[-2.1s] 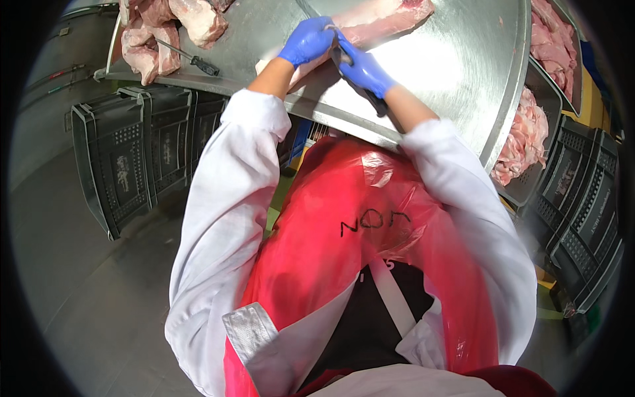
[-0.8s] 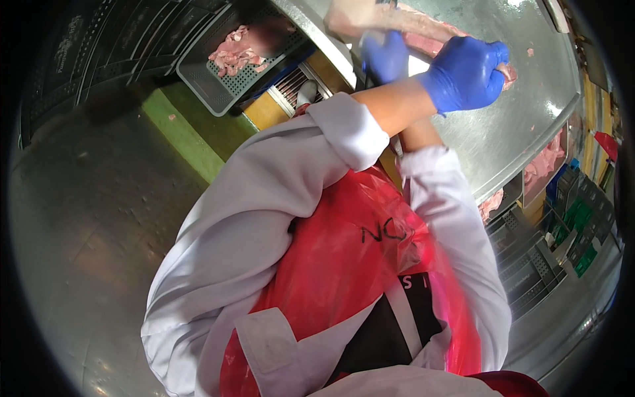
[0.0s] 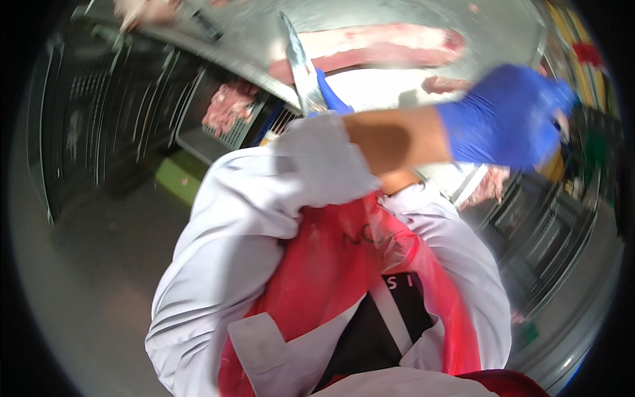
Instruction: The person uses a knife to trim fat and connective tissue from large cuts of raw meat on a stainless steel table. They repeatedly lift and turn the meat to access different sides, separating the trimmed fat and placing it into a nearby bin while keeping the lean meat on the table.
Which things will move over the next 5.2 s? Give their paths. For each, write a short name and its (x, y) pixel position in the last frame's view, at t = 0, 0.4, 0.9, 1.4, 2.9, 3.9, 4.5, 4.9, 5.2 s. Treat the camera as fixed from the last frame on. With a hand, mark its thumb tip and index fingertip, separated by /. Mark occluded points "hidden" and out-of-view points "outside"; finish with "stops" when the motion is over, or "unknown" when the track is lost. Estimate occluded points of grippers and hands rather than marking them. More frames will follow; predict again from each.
large black-handled knife: (309, 84) (453, 200) (450, 96) (443, 146) (430, 97) (438, 75) (416, 76) (410, 78) (394, 83)
long pork loin being trimmed: (372, 47) (372, 47) (372, 47) (372, 47) (372, 47) (397, 50) (379, 42) (371, 43) (361, 41)
short strip of fat: (561, 121) (434, 105) (415, 101) (458, 75) hidden hidden hidden hidden hidden
left hand: (552, 134)/(555, 124) (386, 112)/(394, 89) (420, 103)/(419, 98) (457, 81)/(453, 74) (284, 5)/outside (438, 38)/(427, 38) (441, 22)/(428, 20) (455, 18)/(441, 19) (461, 12)/(453, 18)
right hand: (316, 118)/(321, 81) (446, 218)/(462, 191) (448, 115)/(457, 92) (441, 171)/(450, 146) (428, 106)/(444, 84) (438, 86)/(446, 65) (415, 78)/(425, 57) (411, 79)/(417, 58) (396, 78)/(404, 55)

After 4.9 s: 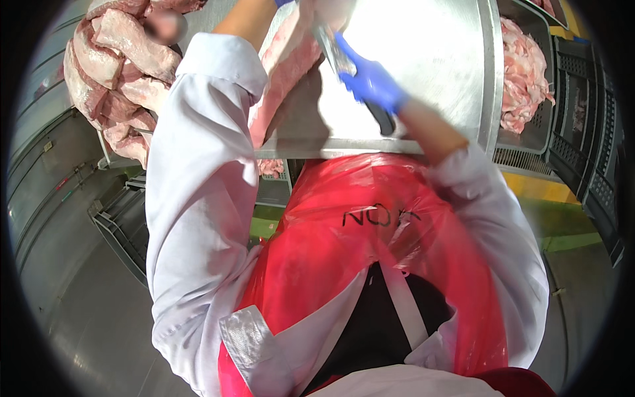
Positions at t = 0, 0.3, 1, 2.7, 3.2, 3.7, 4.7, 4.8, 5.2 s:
large black-handled knife: (342, 62) (332, 80) (314, 94) (258, 129) (228, 141) (417, 135) (353, 89) (343, 82) (403, 96)
long pork loin being trimmed: (291, 58) (277, 68) (263, 84) hidden (267, 46) stops
long strip of fat: hidden hidden hidden hidden hidden (363, 21) (394, 28) (395, 27) (406, 20)
right hand: (340, 65)/(335, 34) (326, 76)/(322, 43) (309, 93)/(306, 57) (261, 135)/(246, 106) (232, 154)/(211, 131) (436, 148)/(410, 111) (380, 101)/(352, 77) (373, 95)/(343, 70) (411, 110)/(403, 73)

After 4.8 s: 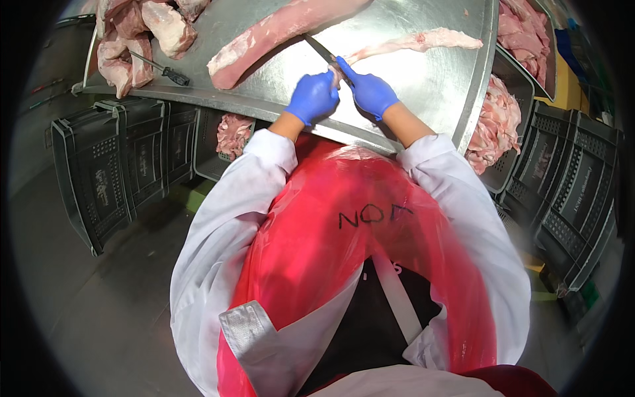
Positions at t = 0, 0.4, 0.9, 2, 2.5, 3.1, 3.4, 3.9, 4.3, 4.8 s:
large black-handled knife: (342, 72) (390, 99) (458, 8) (485, 40) (462, 56) (335, 17) (339, 26) (336, 47) (333, 50) (330, 50)
long pork loin being trimmed: (280, 28) (280, 28) (280, 28) (295, 30) (334, 11) (342, 25) (349, 25) (350, 23) (348, 21) (341, 18)
long strip of fat: (405, 43) (415, 40) (427, 29) (487, 46) hidden hidden hidden hidden hidden hidden
left hand: (332, 85)/(327, 82) (221, 104)/(212, 104) (220, 115)/(209, 109) (231, 61)/(217, 52) (294, 53)/(275, 27) (263, 45)/(256, 41) (275, 39)/(275, 39) stops
right hand: (364, 92)/(346, 63) (393, 113)/(396, 81) (452, 11)/(476, 12) (473, 38)/(495, 35) (454, 52)/(481, 39) (335, 26)/outside (337, 39)/(346, 11) (335, 55)/(343, 26) (332, 60)/(340, 31) (324, 49)/(331, 23)

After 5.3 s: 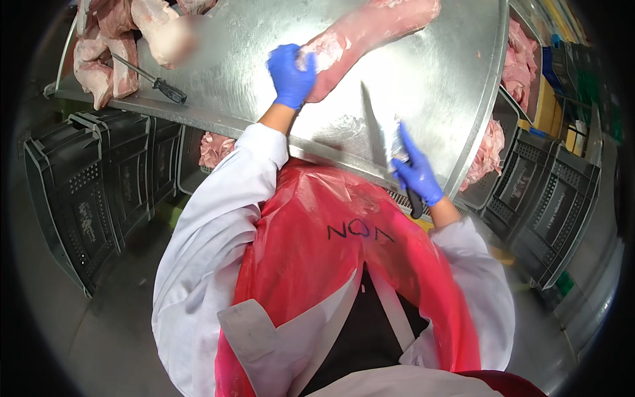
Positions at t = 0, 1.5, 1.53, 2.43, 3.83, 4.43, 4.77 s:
large black-handled knife: (396, 151) (319, 88) (316, 76) (400, 102) (443, 87) (429, 57) (422, 75)
long pork loin being trimmed: (360, 35) (343, 41) (344, 41) (359, 31) (371, 75) stops
small flat meat trimming: hidden (292, 62) (294, 61) (206, 124) stops
left hand: (314, 56)/(306, 50) (302, 35)/(298, 38) (303, 35)/(299, 38) (294, 55)/(275, 29) (421, 42)/(419, 38) (432, 41)/(429, 39) (439, 36)/(436, 35)
right hand: (395, 156)/(401, 118) (318, 85)/(321, 55) (314, 74)/(318, 46) (397, 112)/(408, 81) (442, 83)/(458, 74) (428, 64)/(437, 45) (423, 83)/(425, 60)

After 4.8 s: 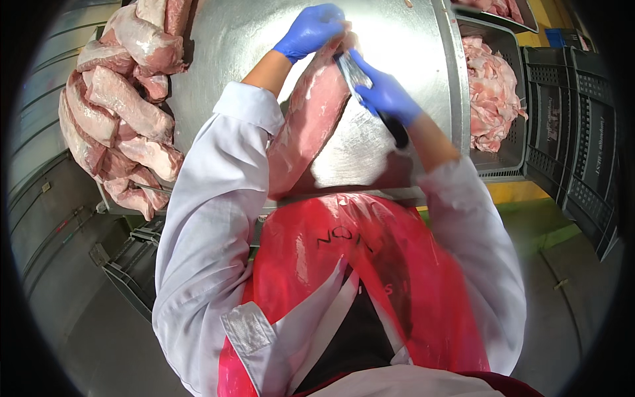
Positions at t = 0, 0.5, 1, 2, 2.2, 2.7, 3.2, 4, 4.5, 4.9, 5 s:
large black-handled knife: (357, 79) (344, 93) (348, 133) (327, 148) (332, 163) (379, 191) (314, 134) (310, 167) (305, 133) (304, 173) (287, 174)
long pork loin being trimmed: (315, 107) (313, 113) (307, 128) (300, 129) (300, 129) (300, 129) (301, 122) (282, 148) (284, 141) (278, 142) (272, 151)
thin strip of pink meat and sinew: (339, 38) (322, 40) (291, 65) (163, 219) (151, 241) hidden hidden hidden hidden hidden hidden
left hand: (345, 26)/(342, 27) (327, 10)/(326, 11) outside (73, 247)/(73, 242) (122, 262)/(123, 261) (238, 194)/(223, 189) (281, 120)/(279, 122) (218, 144)/(221, 143) (278, 127)/(273, 129) (259, 135)/(261, 137) (236, 146)/(238, 146)
right hand: (361, 90)/(354, 59) (346, 101)/(337, 67) (350, 137)/(336, 102) (326, 149)/(312, 118) (340, 169)/(325, 137) (384, 199)/(366, 160) (312, 142)/(306, 107) (316, 176)/(301, 144) (303, 141)/(296, 105) (307, 181)/(292, 150) (290, 181)/(276, 154)

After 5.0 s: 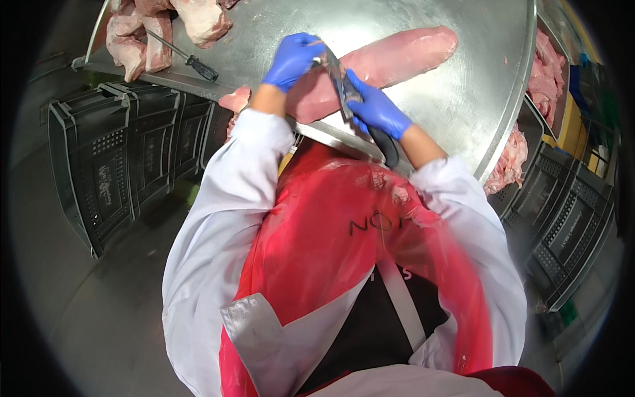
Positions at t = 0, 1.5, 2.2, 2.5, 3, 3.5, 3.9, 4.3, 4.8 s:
large black-handled knife: (351, 101) (431, 39) (419, 161) (457, 173) (454, 193) (456, 153) (451, 132) (452, 138) (453, 131)
long pork loin being trimmed: (367, 69) (370, 75) (410, 57) (410, 57) (406, 47) (559, 54) hidden hidden hidden
lean pork loin half: hidden hidden (309, 89) (458, 42) hidden hidden hidden hidden hidden
left hand: (317, 47)/(315, 49) (349, 96)/(342, 78) (311, 82)/(309, 71) (454, 16)/(458, 8) (400, 60)/(390, 23) (554, 23)/(535, 4) outside outside (330, 4)/(334, 7)
right hand: (354, 108)/(349, 78) (425, 50)/(430, 36) (427, 171)/(429, 163) (455, 186)/(459, 179) (449, 206)/(451, 201) (452, 165)/(455, 156) (444, 141)/(446, 137) (445, 146)/(450, 142) (446, 139)/(448, 136)

